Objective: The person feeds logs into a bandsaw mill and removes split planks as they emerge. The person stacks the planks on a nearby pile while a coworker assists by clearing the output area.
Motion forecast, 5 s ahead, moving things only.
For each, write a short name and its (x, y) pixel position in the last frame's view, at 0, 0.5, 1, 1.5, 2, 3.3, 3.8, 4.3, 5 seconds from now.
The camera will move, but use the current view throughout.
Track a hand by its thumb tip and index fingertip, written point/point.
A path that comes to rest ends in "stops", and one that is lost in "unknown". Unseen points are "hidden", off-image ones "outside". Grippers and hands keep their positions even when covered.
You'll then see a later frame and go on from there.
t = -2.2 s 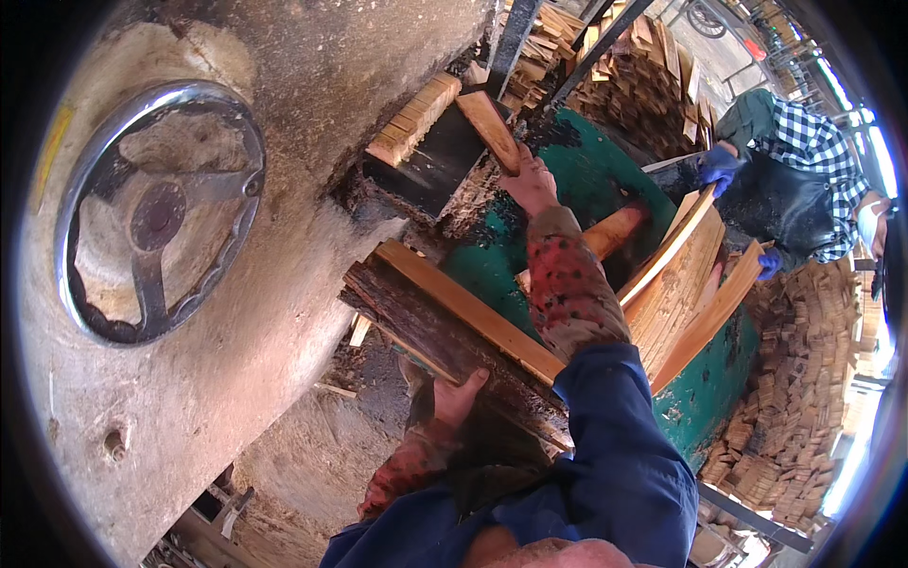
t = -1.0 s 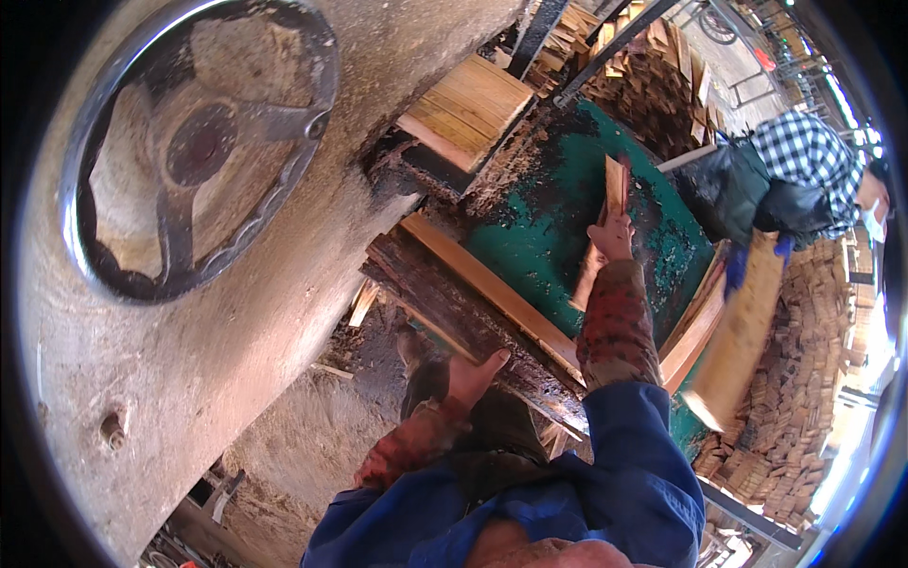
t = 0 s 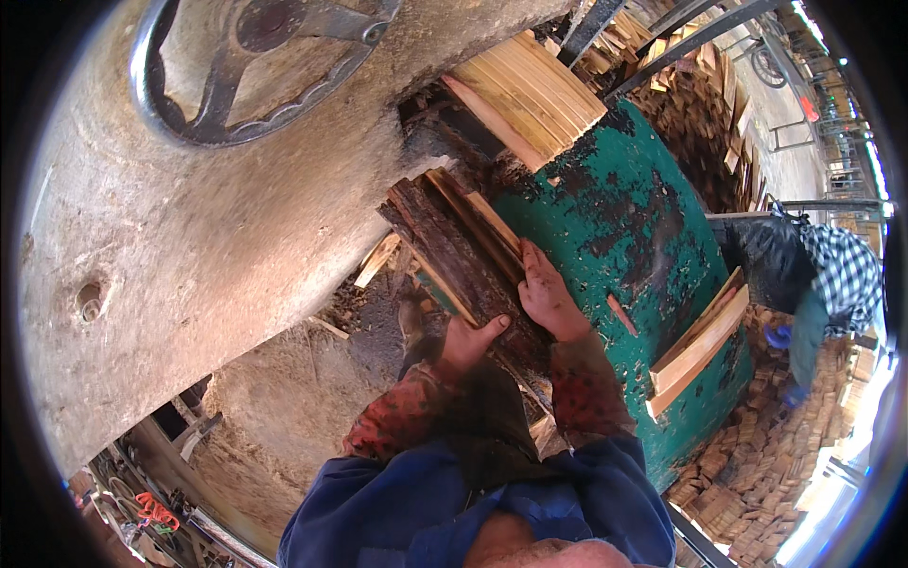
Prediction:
bundle of bark-covered wood slabs: (468, 273) (478, 276) (472, 266) (468, 264) (448, 255) (475, 273) stops
right hand: (529, 278)/(528, 236) (533, 278)/(540, 243) (552, 209)/(581, 187) (508, 186)/(523, 160) (463, 143)/(479, 138) (522, 324)/(539, 290) (503, 324)/(520, 295) stops

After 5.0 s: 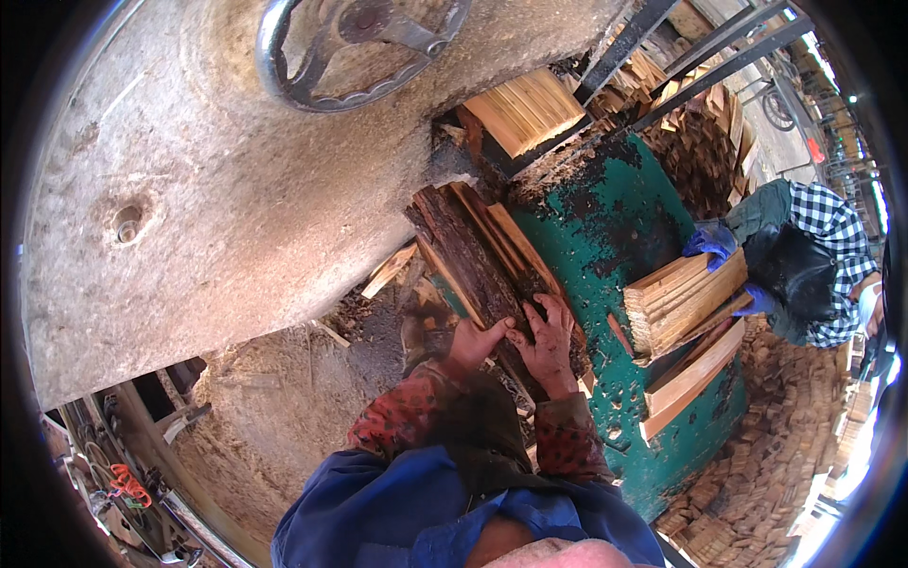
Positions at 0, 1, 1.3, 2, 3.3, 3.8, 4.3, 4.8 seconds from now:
rough brown bark slab: hidden (478, 125) (487, 132) (602, 250) (504, 247) (492, 258) (500, 256) (501, 259)
right hand: (508, 331)/(527, 303) (484, 172)/(498, 137) (480, 144)/(485, 121) (656, 305)/(664, 292) (504, 241)/(514, 215) (512, 294)/(516, 260) (513, 311)/(526, 283) (513, 308)/(525, 280)

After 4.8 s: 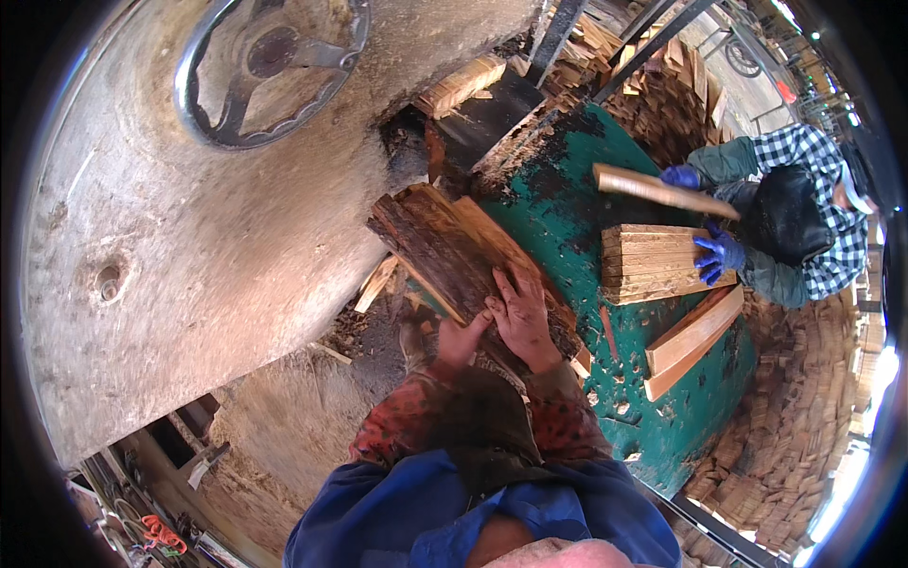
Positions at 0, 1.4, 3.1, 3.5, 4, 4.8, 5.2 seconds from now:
bundle of bark-covered wood slabs: (465, 270) (461, 271) (467, 279) (466, 284) stops
slab with smooth orange face: hidden hidden (451, 134) (445, 142) (466, 163) (514, 236) (480, 272)
right hand: (492, 299)/(499, 269) (496, 303)/(501, 270) (482, 190)/(487, 164) (465, 180)/(459, 146) (503, 201)/(504, 198) (578, 321)/(578, 297) (551, 355)/(555, 321)

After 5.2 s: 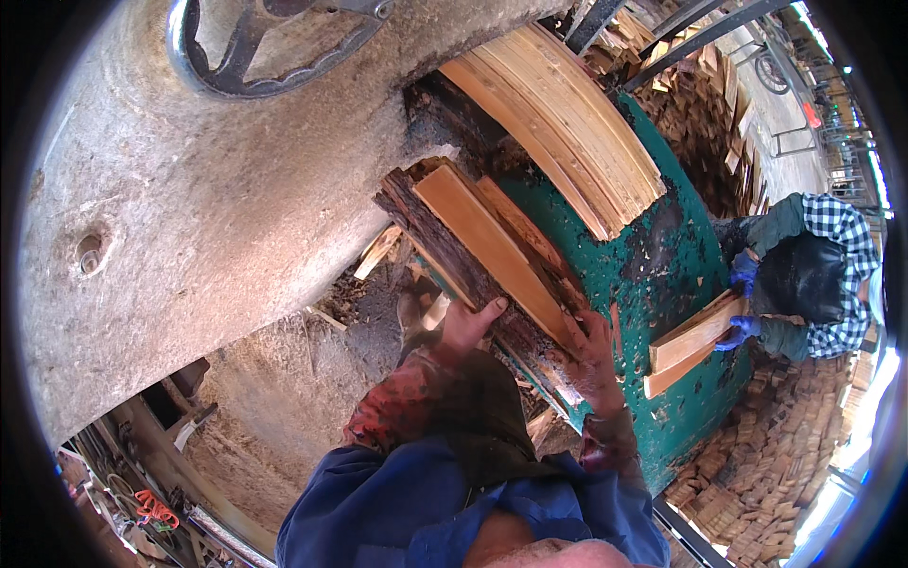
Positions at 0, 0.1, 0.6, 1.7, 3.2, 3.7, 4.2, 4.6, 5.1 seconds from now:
bundle of bark-covered wood slabs: (480, 270) (479, 269) (486, 275) (481, 279) (489, 288) (476, 315) (483, 365) (505, 407) (549, 533)
slab with smooth orange face: (497, 253) (495, 252) (504, 266) (501, 271) (511, 281) (492, 321) (495, 370) (510, 411) (555, 537)
long narrow bark-edged strip: hidden hidden (539, 157) (655, 121) (529, 255) (525, 299) (525, 335) (548, 374) (582, 509)
left hand: (503, 300)/(493, 281) (502, 302)/(493, 280) (494, 302)/(485, 284) (492, 307)/(475, 283) (489, 312)/(486, 296) (464, 333)/(466, 326) (461, 373)/(464, 362) (471, 394)/(468, 374) (513, 521)/(524, 482)
right hand: (559, 347)/(568, 314) (553, 347)/(564, 316) (591, 261)/(602, 241) (674, 222)/(679, 220) (531, 318)/(554, 290) (495, 358)/(538, 330) (481, 407)/(522, 376) (479, 449)/(531, 426) (503, 554)/(541, 541)

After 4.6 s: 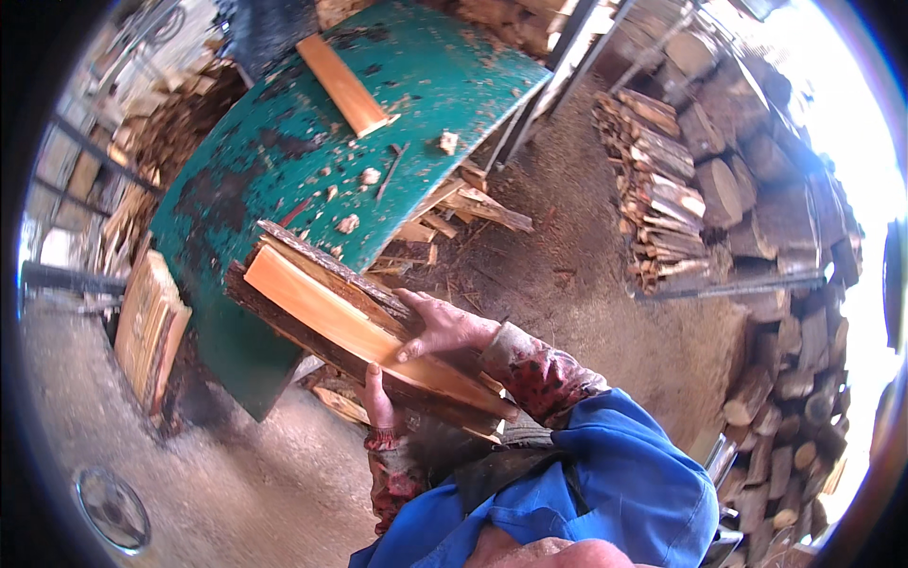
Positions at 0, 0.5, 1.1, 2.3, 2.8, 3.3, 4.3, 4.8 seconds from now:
bundle of bark-covered wood slabs: (362, 334) (534, 238) (663, 189) (714, 231) (703, 254) (687, 274) stops
slab with smooth orange face: (362, 329) (587, 221) (702, 178) (735, 225) (721, 246) (702, 267) stops
long narrow bark-edged strip: (348, 277) (525, 184) (664, 170) (715, 246) hidden hidden hidden hidden
left hand: (368, 363)/(371, 355) (528, 290)/(488, 273) (657, 217)/(632, 209) (713, 230)/(698, 230) (701, 254)/(688, 250) (685, 274)/(672, 260) (724, 278)/(726, 280) (738, 299)/(738, 296)
right hand: (404, 362)/(399, 288) (581, 299)/(581, 231) (686, 230)/(682, 204) (717, 239)/(716, 254) (699, 257)/(698, 281) (682, 281)/(680, 304) (669, 261)/(660, 273) (617, 295)/(603, 302)

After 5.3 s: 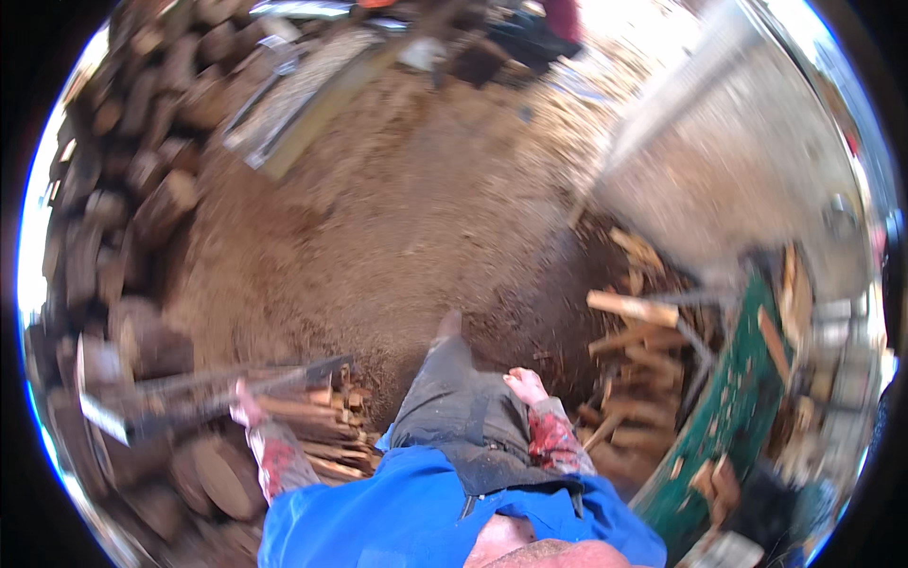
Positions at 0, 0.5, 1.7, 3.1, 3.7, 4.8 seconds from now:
flat orange-brown plank: hidden (781, 343) (779, 354) (787, 304) (789, 297) (766, 276)
left hand: (247, 370)/(249, 372) (310, 358)/(313, 368) (543, 276)/(530, 279) (739, 319)/(736, 321) (750, 301)/(742, 305) (733, 318)/(729, 315)
right hand: (509, 377)/(516, 374) (513, 350)/(516, 353) (753, 346)/(763, 330) (750, 266)/(748, 271) (746, 312)/(754, 314) (773, 267)/(780, 264)

